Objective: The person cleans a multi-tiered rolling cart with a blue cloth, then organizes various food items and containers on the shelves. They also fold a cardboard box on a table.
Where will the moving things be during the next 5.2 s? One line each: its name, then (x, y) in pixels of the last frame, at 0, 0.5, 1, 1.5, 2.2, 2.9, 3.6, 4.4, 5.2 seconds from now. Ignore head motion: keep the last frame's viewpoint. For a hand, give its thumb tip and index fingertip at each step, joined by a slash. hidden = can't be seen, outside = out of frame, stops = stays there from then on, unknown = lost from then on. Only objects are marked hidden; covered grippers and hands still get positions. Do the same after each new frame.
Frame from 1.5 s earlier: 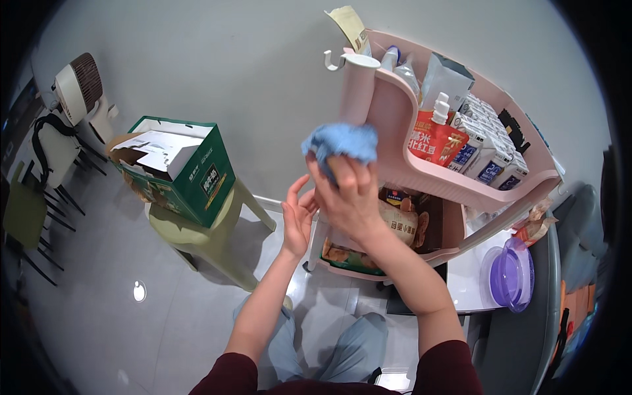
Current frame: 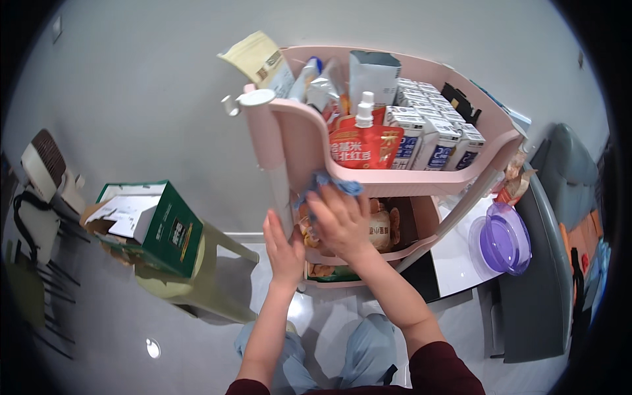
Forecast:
blue cloth: (331, 188) (370, 195) (493, 202) (460, 201) (434, 230) (429, 243) (341, 266) (327, 251) (303, 274)
left hand: (296, 230)/(270, 210) (284, 230)/(254, 211) (325, 244)/(307, 230) (395, 189)/(397, 169) (409, 193)/(397, 170) (411, 211)/(403, 168) (265, 252)/(274, 227) (265, 253)/(272, 225) (238, 254)/(256, 224)
right hand: (315, 213)/(312, 193) (356, 212)/(355, 196) (490, 209)/(518, 193) (462, 188)/(491, 180) (432, 219)/(456, 210) (421, 253)/(437, 236) (335, 275)/(339, 260) (328, 269)/(325, 257) (312, 295)/(302, 284)

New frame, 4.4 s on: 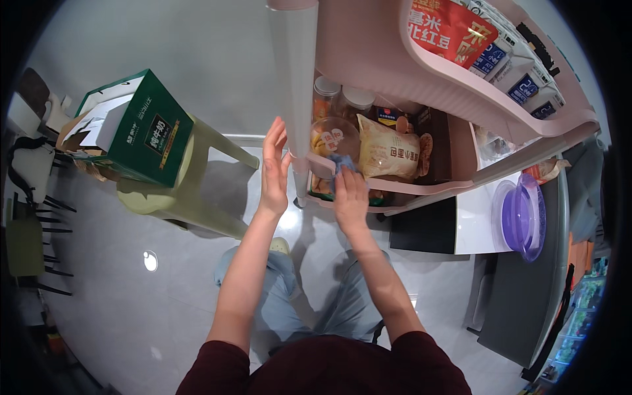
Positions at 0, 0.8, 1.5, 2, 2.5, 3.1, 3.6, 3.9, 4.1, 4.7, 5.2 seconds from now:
blue cloth: (341, 166) (307, 190) (388, 194) (383, 200) (361, 196) (456, 198) (432, 205) (401, 209) (397, 209) (316, 216) (321, 214)
left hand: (263, 160)/(277, 124) (227, 159)/(256, 121) (299, 173)/(273, 129) (307, 184)/(277, 135) (304, 185)/(276, 132) (305, 166)/(276, 129) (299, 161)/(272, 129) (283, 168)/(267, 134) (271, 170)/(270, 151) (300, 189)/(294, 180) (302, 188)/(297, 178)
right hand: (338, 188)/(338, 173) (313, 216)/(304, 202) (366, 198)/(364, 185) (404, 196)/(416, 197) (365, 193)/(392, 188) (443, 193)/(463, 193) (410, 199)/(425, 193) (387, 214)/(402, 201) (384, 216)/(396, 202) (321, 218)/(325, 205) (325, 216)/(330, 202)

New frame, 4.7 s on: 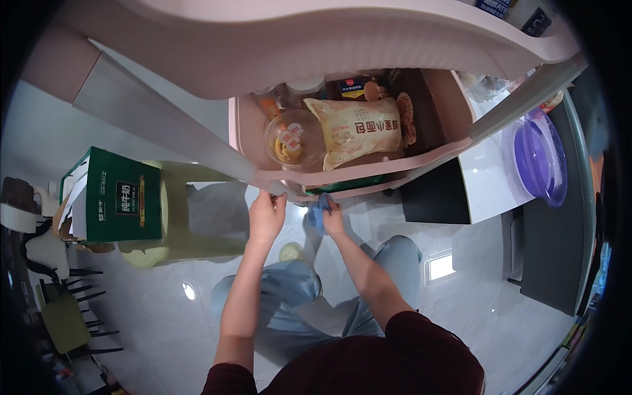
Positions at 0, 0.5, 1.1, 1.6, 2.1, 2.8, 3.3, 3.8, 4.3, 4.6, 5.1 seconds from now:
blue cloth: (320, 210) (325, 206) (292, 208) (282, 196) (291, 192) (318, 196) (376, 182) (414, 199) (492, 179) stops
pale yellow bread bag: (357, 129) (357, 129) (357, 129) (357, 129) (357, 129) (357, 129) (357, 129) (357, 129) (357, 129) (345, 130) (386, 108)
left hand: (284, 196)/(276, 188) (285, 194)/(278, 186) (280, 189)/(276, 184) (225, 193)/(233, 170) (255, 188)/(254, 177) (257, 188)/(251, 183) (296, 220)/(292, 221) (332, 210)/(328, 210) (351, 210)/(349, 208) (348, 213)/(345, 211) (343, 210)/(341, 204)
right hand: (326, 210)/(326, 196) (330, 206)/(331, 191) (290, 203)/(298, 188) (276, 202)/(294, 182) (281, 200)/(296, 181) (312, 208)/(310, 189) (374, 198)/(369, 185) (441, 221)/(438, 196) (453, 196)/(469, 160) (362, 154)/(350, 102) (406, 101)/(423, 67)

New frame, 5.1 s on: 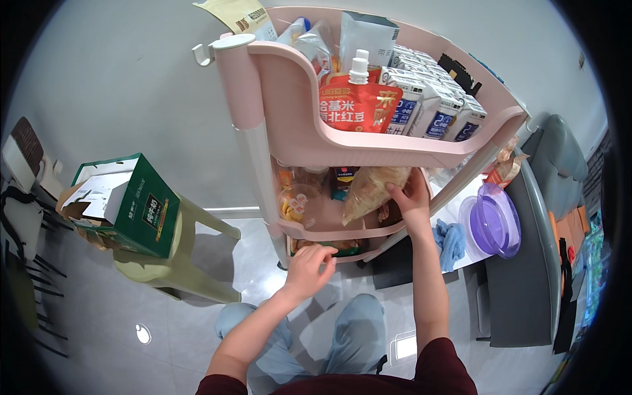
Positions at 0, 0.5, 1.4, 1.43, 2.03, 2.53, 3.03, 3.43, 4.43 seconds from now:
pale yellow bread bag: (371, 191) (304, 193) (290, 191) stops
teal and pink wet wipes pack: (339, 190) (339, 190) (339, 190) (339, 190) (359, 175) (384, 233) (429, 265) (461, 199) (445, 195)
dark brown snack packet: (345, 175) (345, 175) (347, 175) (348, 175) (372, 196) (400, 221) (442, 295) (457, 298) (422, 223)
brown cookie box: (387, 195) (387, 195) (387, 195) (387, 195) (387, 195) (387, 195) (387, 195) (387, 195) (372, 190)
left hand: (332, 260)/(332, 255) (299, 253)/(285, 241) (318, 255)/(307, 241) (319, 256)/(309, 241) (318, 255)/(308, 240) (347, 268)/(351, 243) (383, 268)/(390, 262) (445, 204)/(436, 198) (368, 202)/(368, 200)
right hand: (385, 186)/(400, 163) (312, 184)/(329, 154) (343, 201)/(345, 175) (342, 201)/(341, 175) (356, 176)/(357, 159) (394, 222)/(397, 207) (457, 288)/(453, 279) (470, 295)/(469, 286) (425, 210)/(431, 201)

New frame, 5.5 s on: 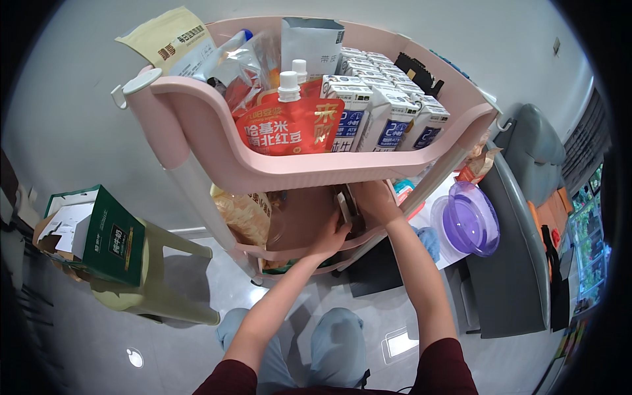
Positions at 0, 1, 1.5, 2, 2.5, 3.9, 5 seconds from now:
tan and orange squirrel snack bag: (478, 166) (478, 166) (476, 162) (503, 145) (498, 190) (464, 201) (309, 228)
tan and pink squirrel snack bag: (477, 144) (477, 144) (477, 144) (477, 144) hidden (541, 158) (364, 208)
left hand: (348, 224)/(342, 207) (369, 236)/(366, 222) (465, 205)/(468, 181) (460, 201)/(463, 177) (491, 206)/(481, 180) (455, 236)/(444, 208) (304, 250)/(277, 232)
right hand: (351, 182)/(349, 171) (462, 190)/(467, 183) (474, 147)/(489, 158) (518, 146)/(509, 143) (531, 168)/(519, 161) (553, 165)/(557, 149) (373, 214)/(376, 202)

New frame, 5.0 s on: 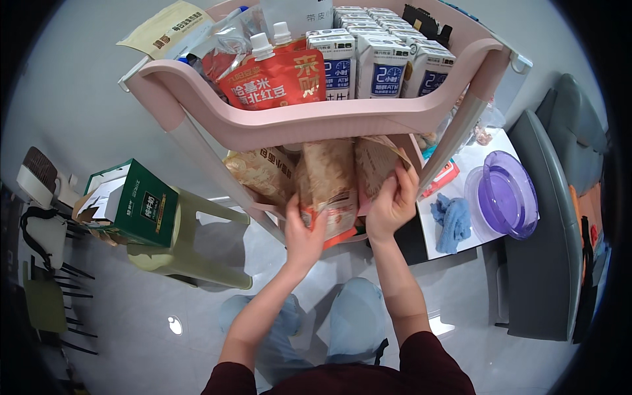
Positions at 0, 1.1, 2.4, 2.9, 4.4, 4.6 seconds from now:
pale yellow bread bag: (263, 173) (263, 173) (263, 173) (268, 174) (368, 160) (370, 158)
tan and orange squirrel snack bag: (328, 190) (335, 173) (326, 167) (326, 167) (322, 183) (316, 181)
tan and pink squirrel snack bag: (378, 168) (366, 163) (358, 170) (358, 170) hidden hidden
left hand: (322, 212)/(297, 193) (339, 210)/(321, 189) (284, 221)/(251, 203) (266, 221)/(238, 204) (328, 216)/(330, 200) (325, 216)/(327, 198)
right hand: (392, 176)/(394, 162) (363, 179)/(372, 170) (320, 210)/(328, 194) (261, 172)/(267, 143) (328, 129)/(341, 113) (320, 137)/(333, 114)

